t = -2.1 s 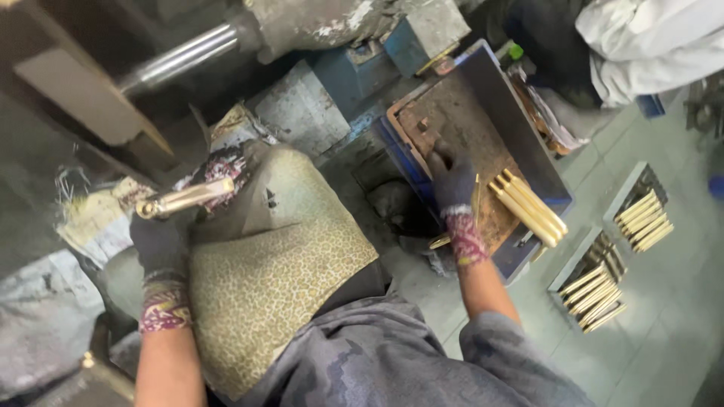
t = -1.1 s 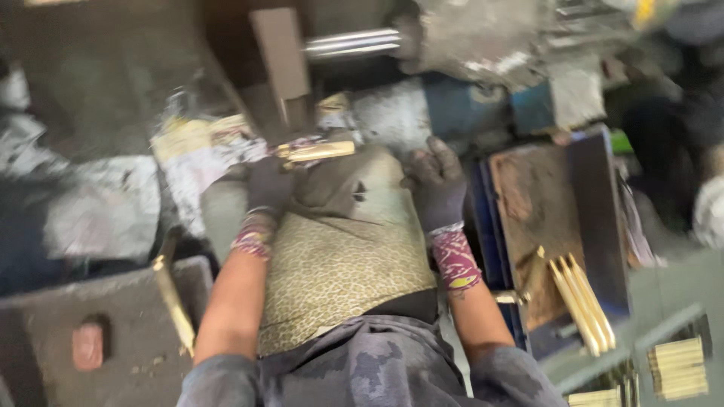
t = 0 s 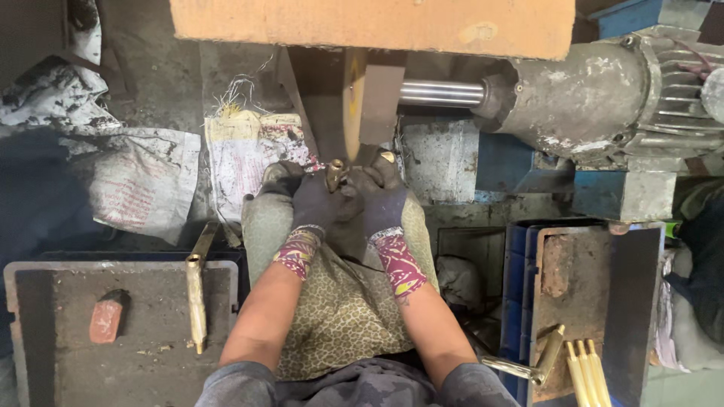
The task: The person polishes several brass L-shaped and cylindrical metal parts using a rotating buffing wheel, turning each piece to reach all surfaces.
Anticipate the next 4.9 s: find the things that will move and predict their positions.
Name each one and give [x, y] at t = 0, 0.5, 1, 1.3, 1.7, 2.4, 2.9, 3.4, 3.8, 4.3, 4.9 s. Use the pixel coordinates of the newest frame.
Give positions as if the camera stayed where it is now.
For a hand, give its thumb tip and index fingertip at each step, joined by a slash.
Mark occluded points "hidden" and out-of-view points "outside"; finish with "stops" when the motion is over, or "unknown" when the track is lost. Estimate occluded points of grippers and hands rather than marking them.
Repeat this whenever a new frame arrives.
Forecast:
brass L-shaped part: [353, 168] [353, 172] [370, 174] [371, 191] [354, 198] [379, 199] [360, 196] [355, 169] [349, 169] [345, 165] [337, 166]
small brown polishing compound piece: hidden hidden hidden hidden [577, 265] [563, 264] [553, 263] stops
left hand: [344, 191]/[332, 175] [343, 190]/[330, 176] [344, 196]/[338, 184] [345, 196]/[341, 182] [353, 216]/[341, 198] [368, 205]/[356, 182] [351, 195]/[345, 188] [345, 172]/[334, 162] [339, 168]/[329, 162] [325, 166]/[321, 163] [321, 172]/[315, 165]
right hand: [352, 175]/[358, 166] [362, 175]/[376, 156] [400, 185]/[412, 171] [465, 222]/[496, 204] [565, 262]/[591, 259] [532, 262]/[560, 251] [382, 215]/[385, 205] [367, 179]/[368, 173] [361, 178]/[364, 170] [357, 170]/[357, 168] [351, 171]/[351, 168]

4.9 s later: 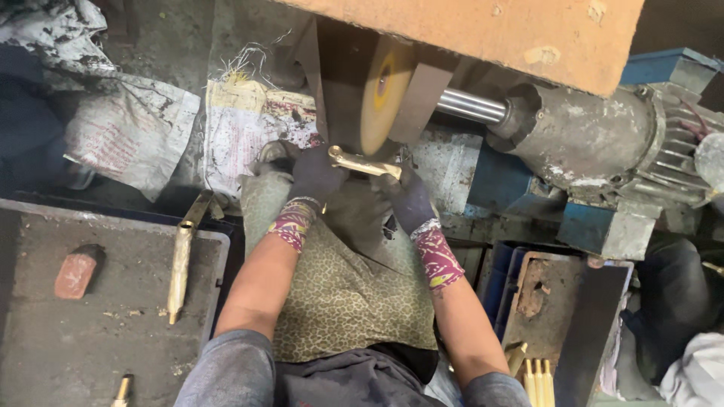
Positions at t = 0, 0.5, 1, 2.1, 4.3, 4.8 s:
brass L-shaped part: [365, 165] [371, 167] [379, 164] [386, 163] [353, 167] [358, 167]
left hand: [344, 167]/[338, 158] [354, 170]/[352, 157] [361, 176]/[357, 159] [366, 182]/[360, 162] [347, 194]/[345, 170] [346, 189]/[344, 160]
right hand: [387, 174]/[383, 170] [391, 176]/[386, 172] [400, 172]/[392, 173] [409, 168]/[401, 175] [364, 170]/[360, 157] [373, 167]/[364, 160]

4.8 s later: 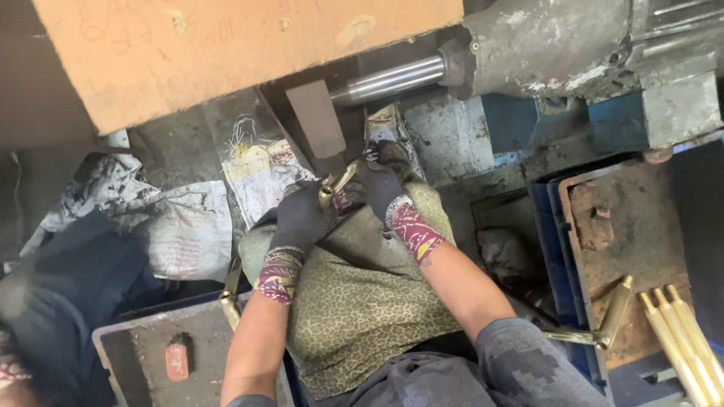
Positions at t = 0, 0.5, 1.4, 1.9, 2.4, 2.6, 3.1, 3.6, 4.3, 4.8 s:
brass L-shaped part: [342, 181] [335, 188] [336, 185] [347, 183] [330, 185] [333, 183] [326, 181] [336, 183] [331, 181] [345, 174]
left hand: [332, 206]/[324, 180] [339, 210]/[323, 189] [339, 209]/[324, 191] [342, 209]/[330, 184] [331, 213]/[322, 200] [334, 214]/[327, 199] [332, 209]/[323, 192] [342, 203]/[329, 187] [339, 204]/[321, 188] [347, 201]/[336, 175]
right hand: [360, 174]/[349, 171] [355, 181]/[350, 178] [361, 164]/[352, 169] [366, 167]/[354, 169] [356, 167]/[346, 170] [356, 167]/[349, 168] [353, 166]/[346, 165] [364, 167]/[358, 165] [359, 173]/[354, 171] [369, 169]/[367, 167]

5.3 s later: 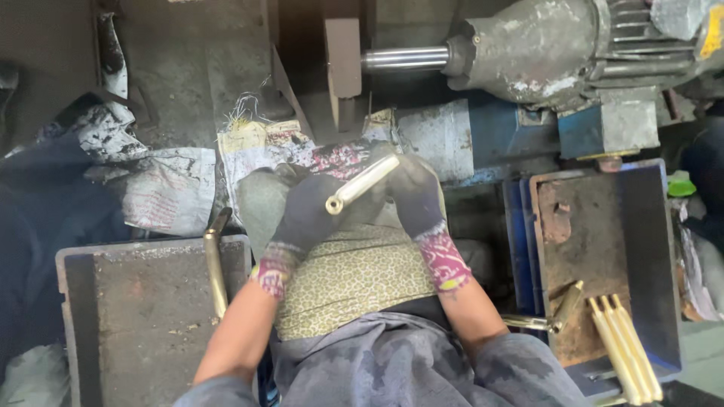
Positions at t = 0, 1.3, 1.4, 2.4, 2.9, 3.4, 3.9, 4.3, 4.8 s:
brass L-shaped part: [363, 183] [395, 224] [395, 223] [317, 205] [326, 189] [311, 181] [311, 179] [313, 181] [307, 193]
small brown polishing compound piece: [562, 207] [562, 207] [562, 207] [565, 216] [432, 158] [356, 138] [437, 164] [493, 182] [570, 206]
left hand: [351, 199]/[344, 195] [365, 244]/[368, 218] [365, 244]/[366, 221] [331, 221]/[314, 213] [339, 204]/[324, 191] [326, 202]/[310, 191] [328, 201]/[311, 186] [333, 204]/[318, 191] [333, 213]/[316, 200]
right hand: [387, 178]/[385, 175] [416, 212]/[421, 201] [415, 211]/[420, 201] [547, 215]/[575, 212] [426, 166]/[446, 144] [344, 147]/[347, 137] [344, 172]/[349, 149] [365, 158]/[382, 134] [563, 199]/[581, 195]

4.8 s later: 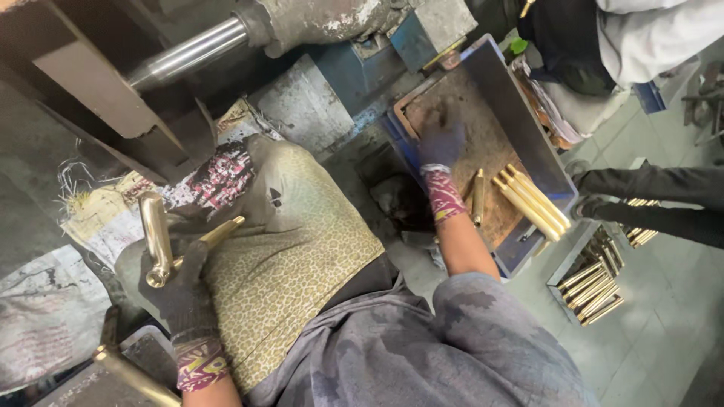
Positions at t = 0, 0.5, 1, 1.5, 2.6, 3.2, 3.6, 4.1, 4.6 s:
brass L-shaped part: [156, 239] [123, 226] [180, 212] [179, 208] [181, 154] [195, 151] [192, 152] [190, 154] [197, 150]
left hand: [200, 243]/[174, 238] [182, 242]/[171, 237] [216, 236]/[197, 217] [83, 256]/[114, 231] [127, 165]/[135, 152] [165, 171]/[145, 150] [168, 176]/[142, 153] [152, 167]/[137, 152] [178, 177]/[153, 154]
right hand: [430, 110]/[443, 99] [392, 118]/[421, 99] [211, 207]/[198, 200] [205, 206]/[190, 182] [199, 156]/[194, 157] [202, 157]/[199, 153] [197, 160]/[196, 157] [202, 153]/[199, 151] [204, 145]/[195, 137]

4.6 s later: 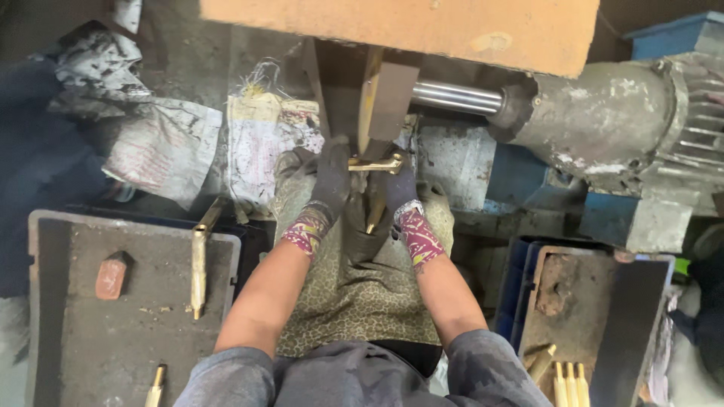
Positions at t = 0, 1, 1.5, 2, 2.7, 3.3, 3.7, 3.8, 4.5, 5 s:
brass L-shaped part: [374, 165] [364, 166] [368, 165] [370, 170] [380, 177] [376, 184] [369, 182] [369, 185] [423, 202] [366, 189]
left hand: [343, 169]/[345, 143] [341, 169]/[334, 141] [344, 168]/[339, 145] [341, 170]/[340, 151] [344, 148]/[343, 135] [347, 147]/[346, 131] [340, 153]/[340, 145] [335, 151]/[338, 148] [304, 133]/[318, 148] [331, 143]/[342, 158]
right hand: [383, 166]/[382, 155] [366, 174]/[379, 158] [371, 171]/[375, 164] [373, 177]/[378, 167] [384, 201]/[394, 191] [367, 213]/[386, 207] [361, 210]/[372, 195] [364, 211]/[375, 193] [401, 221]/[416, 202] [354, 217]/[375, 200]

